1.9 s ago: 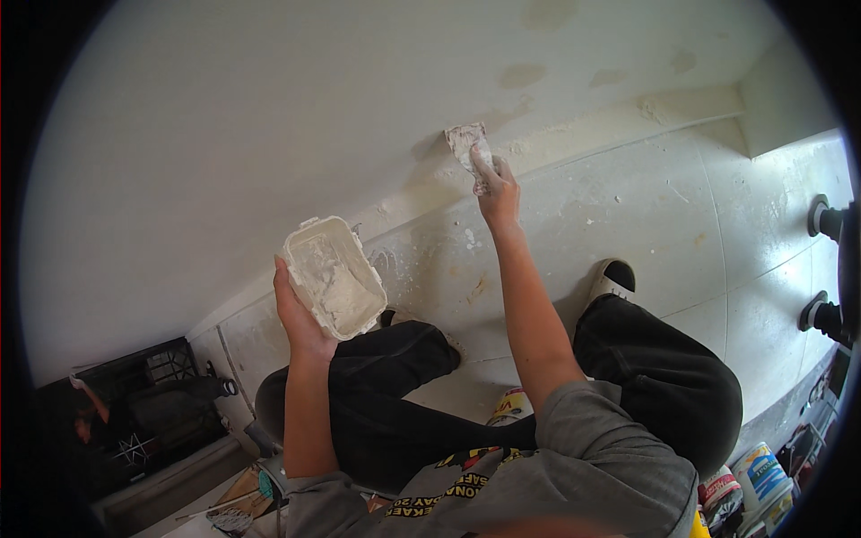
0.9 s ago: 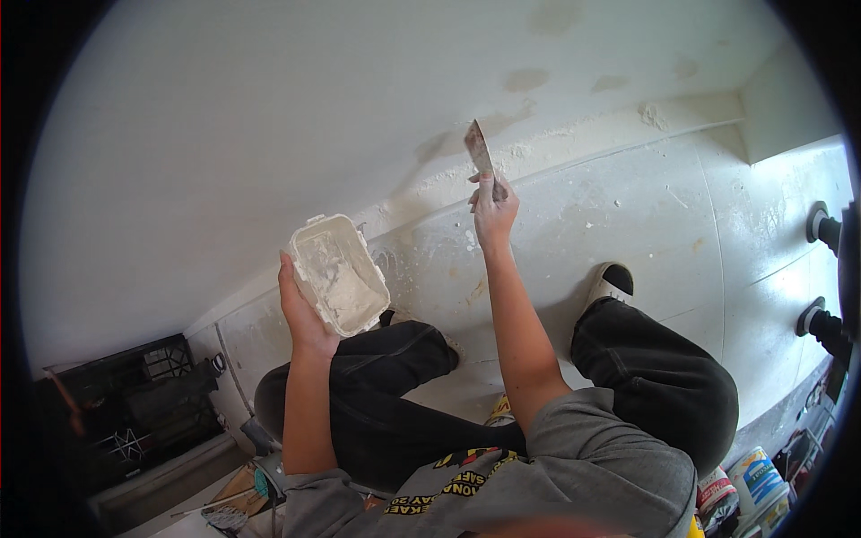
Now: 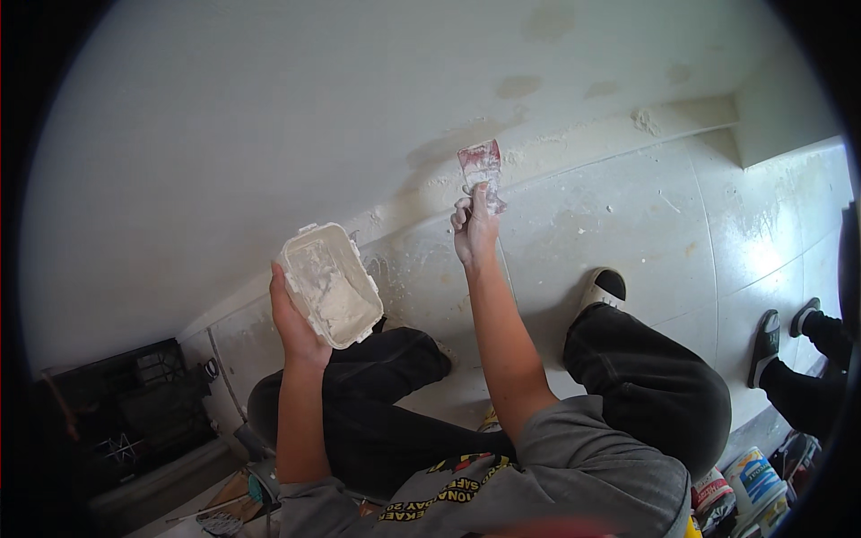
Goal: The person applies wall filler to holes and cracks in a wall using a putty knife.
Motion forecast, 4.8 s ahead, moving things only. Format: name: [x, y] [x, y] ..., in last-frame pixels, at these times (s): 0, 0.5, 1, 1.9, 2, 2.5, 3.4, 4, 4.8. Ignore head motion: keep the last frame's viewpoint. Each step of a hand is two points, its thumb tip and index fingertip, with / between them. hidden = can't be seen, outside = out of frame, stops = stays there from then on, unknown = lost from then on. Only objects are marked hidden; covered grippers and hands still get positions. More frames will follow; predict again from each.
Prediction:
red putty knife coated in filler: [482, 169] [477, 146] [479, 146] [447, 158] [475, 152] [464, 160] [459, 155] [457, 140] [484, 159]
right hand: [483, 179]/[469, 183] [480, 156]/[459, 164] [481, 160]/[459, 170] [448, 169]/[429, 180] [469, 167]/[447, 175] [462, 171]/[446, 182] [468, 162]/[438, 171] [460, 151]/[435, 164] [482, 170]/[460, 177]

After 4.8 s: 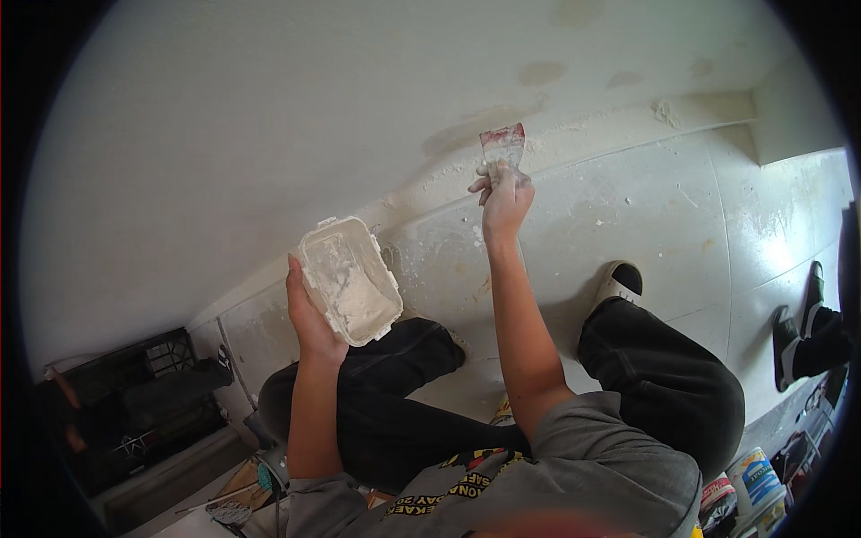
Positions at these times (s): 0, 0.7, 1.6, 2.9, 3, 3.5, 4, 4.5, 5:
white plastic tub of wall filler: [350, 281] [336, 271] [281, 306] [302, 327] [299, 328] [304, 327] [311, 321] [318, 315] [320, 313]
red putty knife coated in filler: [503, 152] [442, 153] [371, 341] [383, 350] [398, 322] [387, 352] [381, 345] [381, 337] [378, 323]
left hand: [286, 262]/[322, 243] [281, 270]/[312, 238] [235, 350]/[232, 283] [265, 409]/[240, 327] [262, 405]/[233, 326] [274, 415]/[241, 339] unknown
right hand: [501, 163]/[478, 170] [460, 189]/[455, 211] [414, 353]/[382, 311] [423, 360]/[407, 322] [444, 361]/[429, 328] [428, 337]/[435, 352] [420, 325]/[429, 346] [418, 313]/[432, 339] [410, 306]/[424, 327]

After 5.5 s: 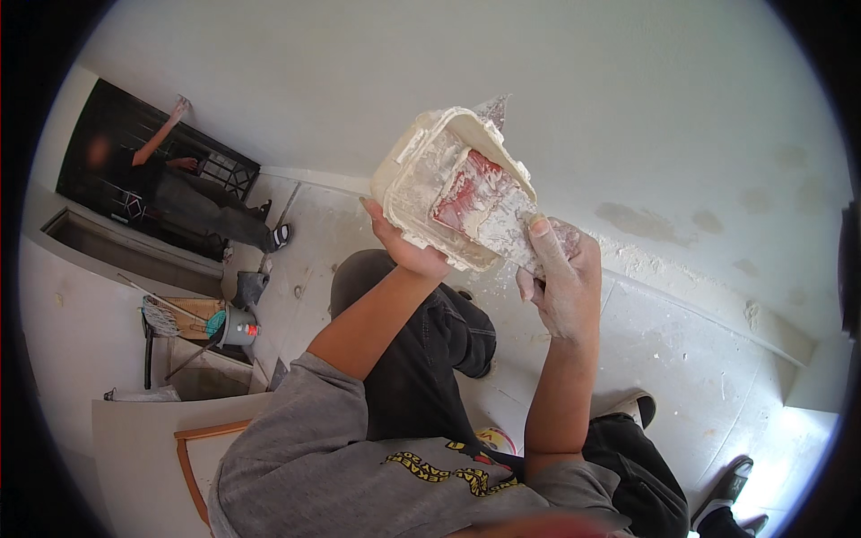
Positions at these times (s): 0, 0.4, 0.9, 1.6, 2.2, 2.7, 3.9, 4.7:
white plastic tub of wall filler: [452, 187] [460, 188] [444, 176] [446, 185] [451, 188] [450, 172] [442, 161] [462, 171]
red putty knife coated in filler: [499, 214] [493, 213] [503, 215] [507, 211] [514, 211] [492, 215] [473, 240] [485, 223]
left hand: [341, 207]/[409, 142] [369, 204]/[433, 144] [354, 187]/[409, 137] [357, 195]/[410, 147] [370, 205]/[425, 149] [360, 176]/[424, 124] [363, 148]/[424, 115] [394, 142]/[449, 124]
right hand: [540, 212]/[522, 247] [527, 222]/[516, 259] [522, 237]/[527, 261] [534, 219]/[533, 261] [545, 221]/[540, 255] [509, 232]/[509, 255] [498, 288]/[490, 243] [500, 252]/[505, 233]

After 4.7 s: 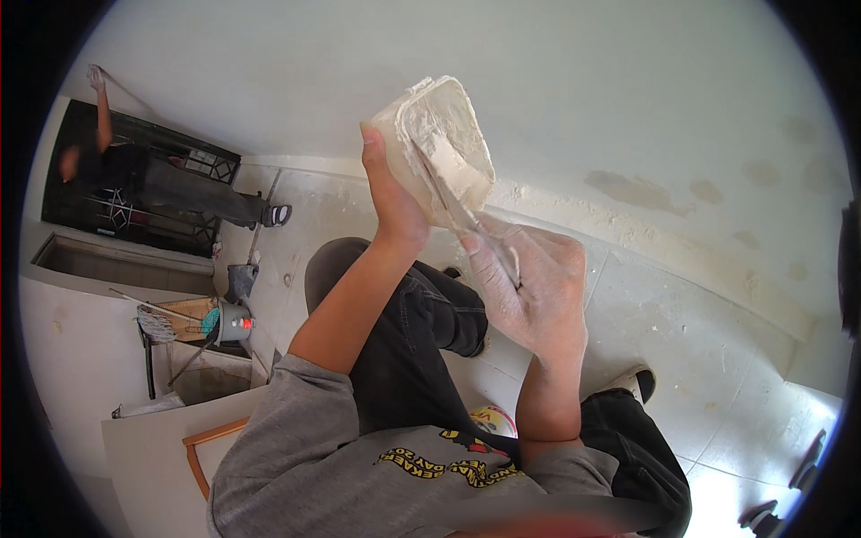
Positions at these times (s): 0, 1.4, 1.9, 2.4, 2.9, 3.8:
white plastic tub of wall filler: [433, 149] [441, 156] [436, 153] [453, 161] stops
red putty knife coated in filler: [457, 208] [473, 208] [535, 182] [529, 162] [504, 193] [486, 210]
left hand: [355, 126]/[417, 99] [373, 127]/[426, 108] [367, 119]/[424, 100] [378, 119]/[440, 104] [390, 130]/[446, 114] [390, 145]/[458, 122]
right hand: [476, 240]/[481, 218] [490, 247]/[491, 233] [567, 221]/[574, 182] [563, 210]/[581, 169] [526, 204]/[550, 184] [484, 233]/[494, 223]

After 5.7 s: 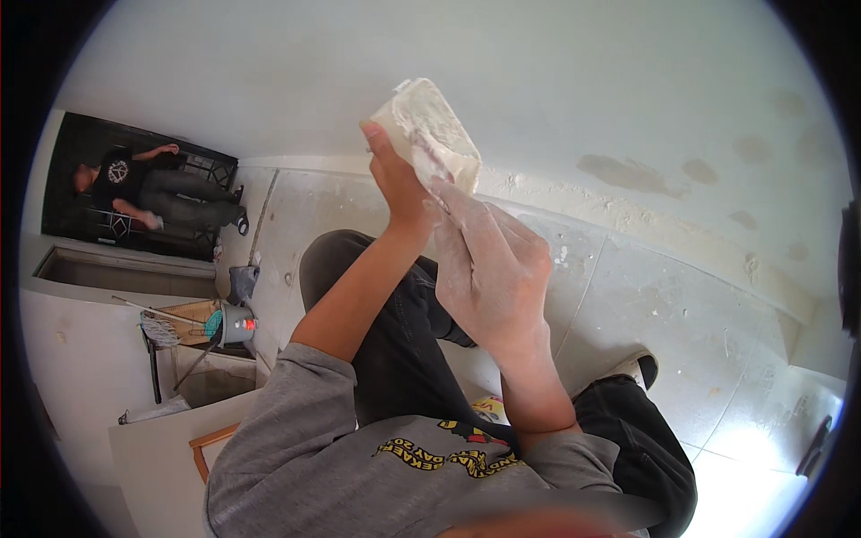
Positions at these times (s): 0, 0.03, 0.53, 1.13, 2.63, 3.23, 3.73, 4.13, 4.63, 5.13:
white plastic tub of wall filler: [425, 134] [420, 132] [434, 139] [439, 141] [473, 166] [478, 172] [477, 176] [465, 158] [469, 154] [403, 129]
red putty knife coated in filler: [433, 167] [430, 162] [551, 147] [511, 135] [506, 181] [507, 170] [519, 162] [504, 172] [535, 163] [487, 177]
left hand: [369, 126]/[419, 112] [362, 126]/[415, 110] [358, 117]/[406, 100] [365, 114]/[425, 90] [425, 108]/[481, 118] [437, 112]/[486, 129] [441, 116]/[491, 131] [415, 111]/[468, 116] [418, 111]/[464, 112] [333, 127]/[372, 97]
right hand: [457, 199]/[456, 177] [456, 201]/[456, 179] [613, 174]/[613, 154] [566, 169]/[588, 118] [560, 157]/[537, 163] [566, 157]/[546, 165] [573, 157]/[556, 164] [558, 156]/[540, 166] [581, 162]/[564, 166] [532, 167]/[530, 158]

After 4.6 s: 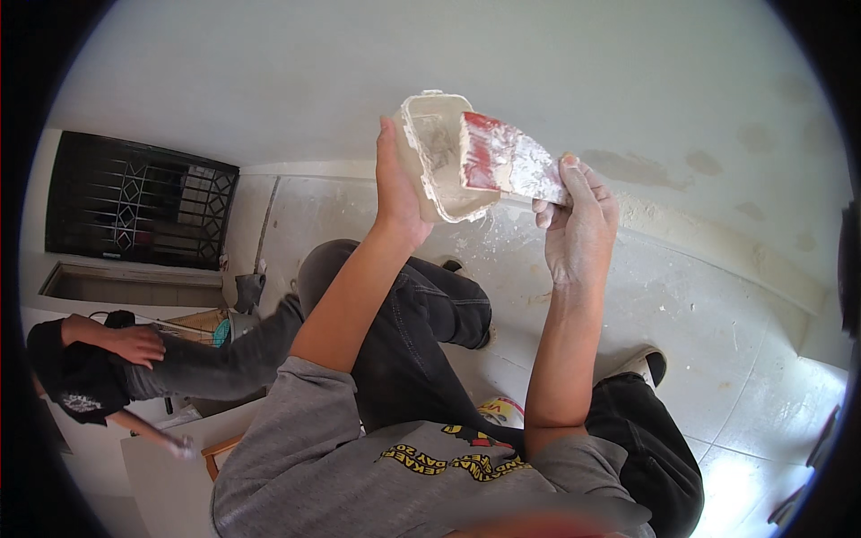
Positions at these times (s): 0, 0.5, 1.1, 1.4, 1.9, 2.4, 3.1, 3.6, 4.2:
white plastic tub of wall filler: [447, 156] [376, 136] [356, 134] [358, 134] [360, 136] [367, 132] [388, 137] [388, 140] [433, 163]
red putty knife coated in filler: [515, 161] [466, 180] [462, 183] [463, 183] [451, 189] [439, 177] [457, 166] [444, 175] [473, 172]
left hand: [387, 117]/[439, 112] [302, 142]/[343, 105] [278, 154]/[315, 115] [283, 155]/[317, 112] [286, 155]/[321, 120] [301, 155]/[334, 112] [308, 144]/[349, 102] [303, 154]/[339, 104] [372, 123]/[429, 107]
right hand: [567, 157]/[548, 162] [512, 166]/[511, 156] [507, 171]/[501, 161] [506, 173]/[499, 163] [490, 178]/[486, 170] [485, 172]/[478, 162] [505, 164]/[505, 152] [490, 170]/[483, 166] [511, 156]/[521, 143]

